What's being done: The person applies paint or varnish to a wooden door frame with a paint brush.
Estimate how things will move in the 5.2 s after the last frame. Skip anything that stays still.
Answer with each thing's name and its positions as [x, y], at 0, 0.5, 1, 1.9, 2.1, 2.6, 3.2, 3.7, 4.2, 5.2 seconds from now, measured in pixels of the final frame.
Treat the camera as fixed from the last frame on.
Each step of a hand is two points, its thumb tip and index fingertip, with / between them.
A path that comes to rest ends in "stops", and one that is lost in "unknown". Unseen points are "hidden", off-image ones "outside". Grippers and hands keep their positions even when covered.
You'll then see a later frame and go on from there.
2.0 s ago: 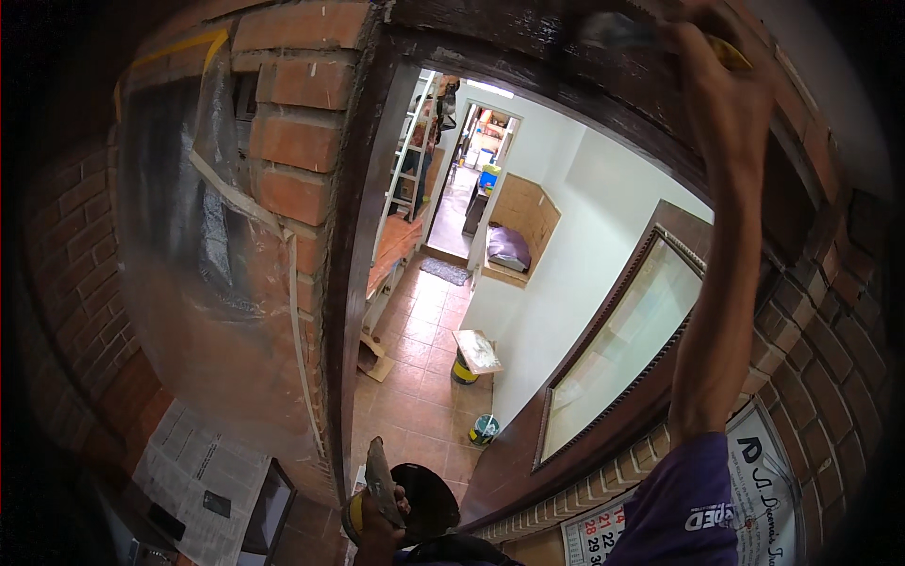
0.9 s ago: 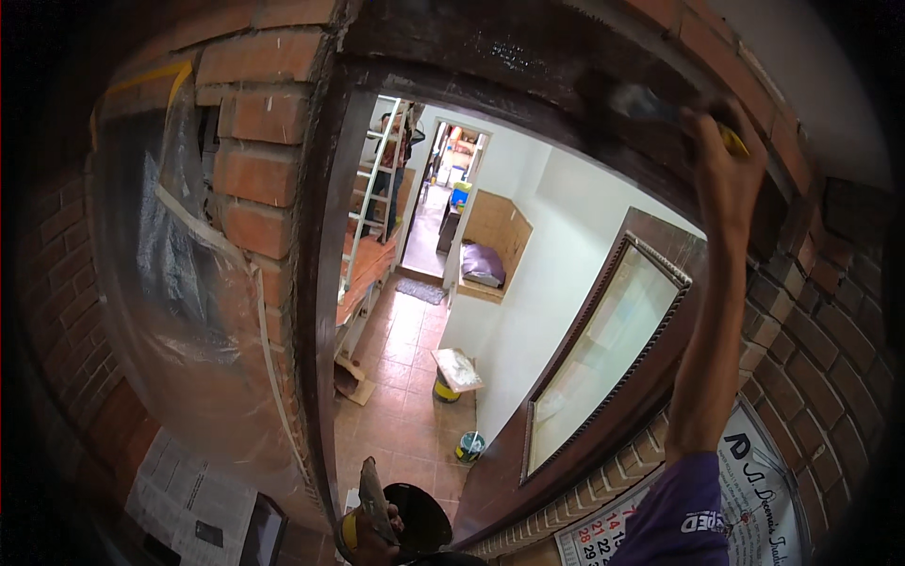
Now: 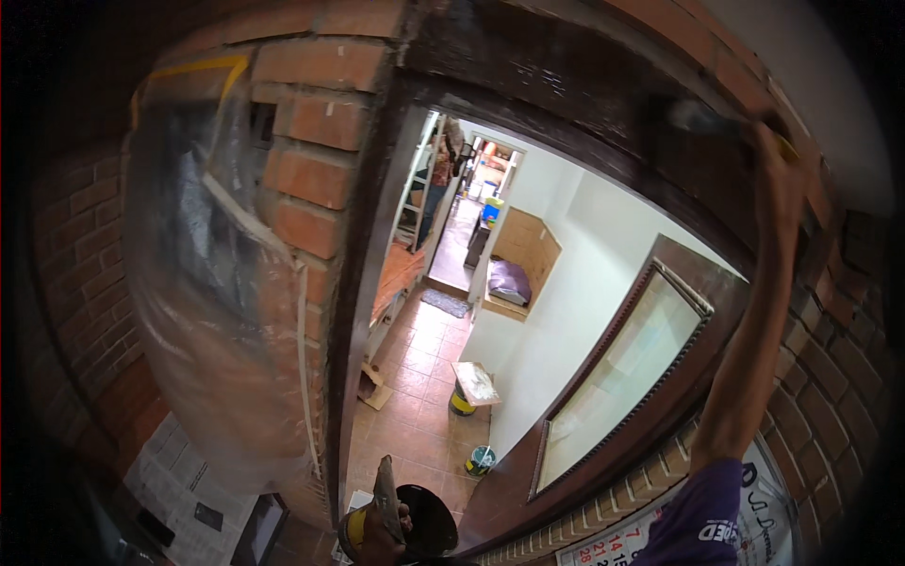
paint brush with blue and yellow handle: [718, 125] outside [558, 5] [622, 32] outside [584, 13] outside outside [558, 6] outside
black and yellow paint can with open lid: [406, 525] [401, 527] [395, 528] [398, 527] [395, 527] [392, 528] [394, 529] [389, 528] stops
left hand: [370, 503]/[390, 504] [366, 504]/[387, 507] [362, 502]/[382, 507] [364, 503]/[383, 505] [360, 504]/[382, 506] [356, 505]/[379, 507] [358, 507]/[382, 511] [355, 508]/[373, 509] [354, 511]/[373, 511] [349, 514]/[367, 512]
right hand: [755, 121]/[751, 118] outside outside [661, 18]/[654, 23] outside outside/[616, 5] outside outside outside outside

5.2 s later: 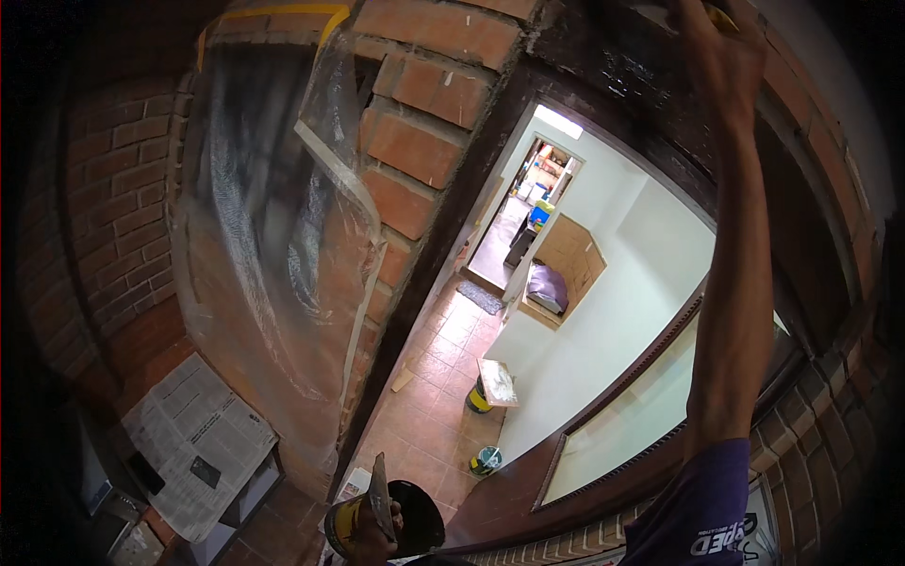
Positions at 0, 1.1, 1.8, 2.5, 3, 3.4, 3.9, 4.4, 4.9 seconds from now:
paint brush with blue and yellow handle: [670, 11] [679, 31] [726, 78] [755, 319] [733, 315] [682, 260] [509, 477] [420, 520] [423, 516]
black and yellow paint can with open lid: [394, 521] [395, 520] [404, 523] [425, 521] [425, 519] [423, 518] [398, 517] [376, 530] [323, 523]
left hand: [363, 500]/[381, 500] [367, 494]/[388, 498] [381, 499]/[395, 502] [408, 492]/[423, 500] [416, 495]/[426, 498] [402, 495]/[419, 502] [364, 498]/[387, 503] [332, 518]/[352, 525] [255, 519]/[279, 509]
right hand: outside/[677, 5] [708, 33]/[704, 43] [725, 78]/[721, 75] [772, 392]/[771, 358] [749, 379]/[757, 351] [711, 319]/[719, 292] [541, 493]/[558, 470] [434, 519]/[433, 514] [454, 505]/[446, 505]

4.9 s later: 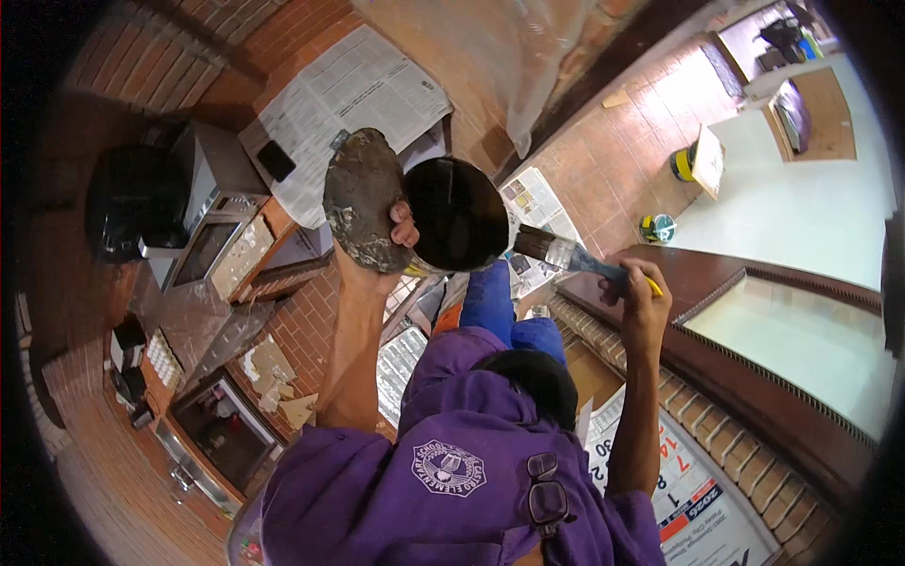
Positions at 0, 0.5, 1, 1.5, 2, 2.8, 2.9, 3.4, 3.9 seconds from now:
paint brush with blue and yellow handle: [583, 262] [547, 277] [517, 198] [486, 153] [493, 138] [495, 139] [496, 139] [501, 135] [497, 132]
black and yellow paint can with open lid: [450, 218] [380, 152] [379, 134] [386, 110] [388, 76] [369, 84] [368, 84] [376, 103] [376, 103]
left hand: [348, 198]/[390, 187] [304, 150]/[326, 137] [305, 122]/[324, 115] [318, 95]/[335, 91] [320, 55]/[341, 51] [292, 95]/[312, 81] [294, 96]/[312, 82] [416, 274]/[413, 280] [421, 340]/[401, 319]
right hand: [629, 271]/[618, 264] [594, 283]/[582, 281] [565, 191]/[554, 194] [511, 139]/[508, 143] [518, 127]/[517, 129] [538, 132]/[532, 134] [539, 133]/[533, 134] [546, 123]/[547, 120] [539, 119]/[540, 116]

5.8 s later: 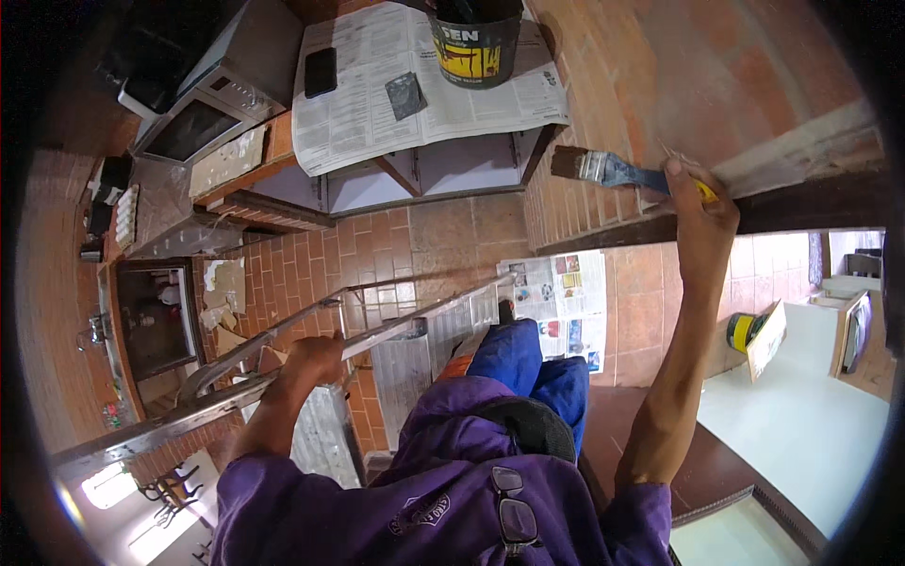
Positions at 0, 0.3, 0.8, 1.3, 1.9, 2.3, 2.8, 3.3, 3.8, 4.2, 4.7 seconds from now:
paint brush with blue and yellow handle: [622, 173] [624, 169] [443, 92] [442, 83] [437, 87] [437, 87] hidden hidden hidden hidden hidden
left hand: [337, 365]/[334, 337] [335, 371]/[334, 340] [352, 364]/[352, 333] [343, 364]/[351, 335] [325, 358]/[329, 335] [276, 352]/[266, 336] [478, 324]/[474, 315] [653, 236]/[652, 229] [698, 255]/[694, 251] [729, 225]/[723, 223] [800, 234]/[794, 231]
right hand: [676, 164]/[672, 170] [689, 167]/[684, 169] [473, 97]/[469, 97] [461, 98]/[480, 88] [540, 310]/[545, 311] [618, 297]/[618, 298] [638, 373]/[637, 374] [669, 365]/[665, 367] [692, 371]/[689, 374] [768, 311]/[764, 313] [794, 285]/[787, 285]

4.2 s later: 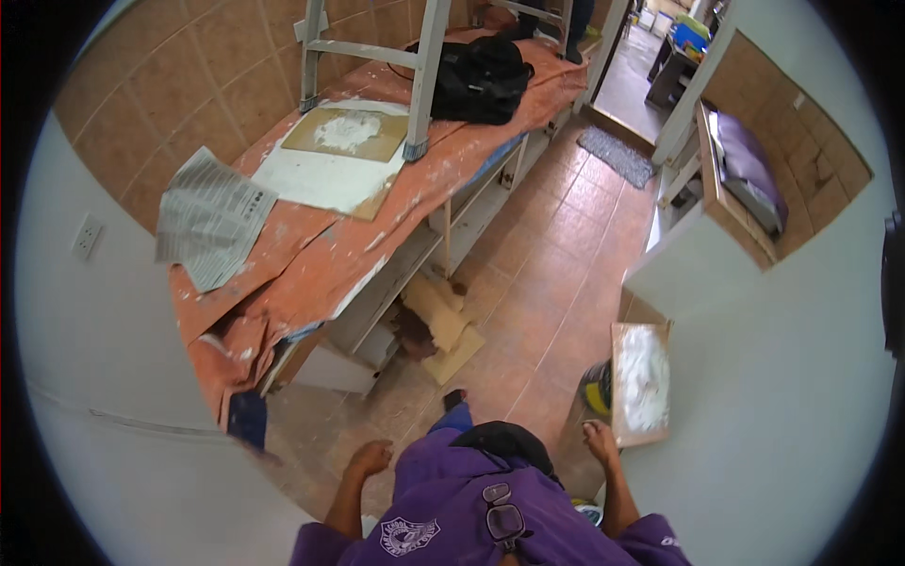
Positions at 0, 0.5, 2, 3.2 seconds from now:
left hand: [391, 453]/[391, 445] [526, 285]/[519, 285] [568, 299]/[551, 308] [572, 473]/[572, 468]
right hand: [583, 428]/[582, 430] [601, 334]/[591, 345] [515, 156]/[505, 158] [394, 405]/[391, 402]

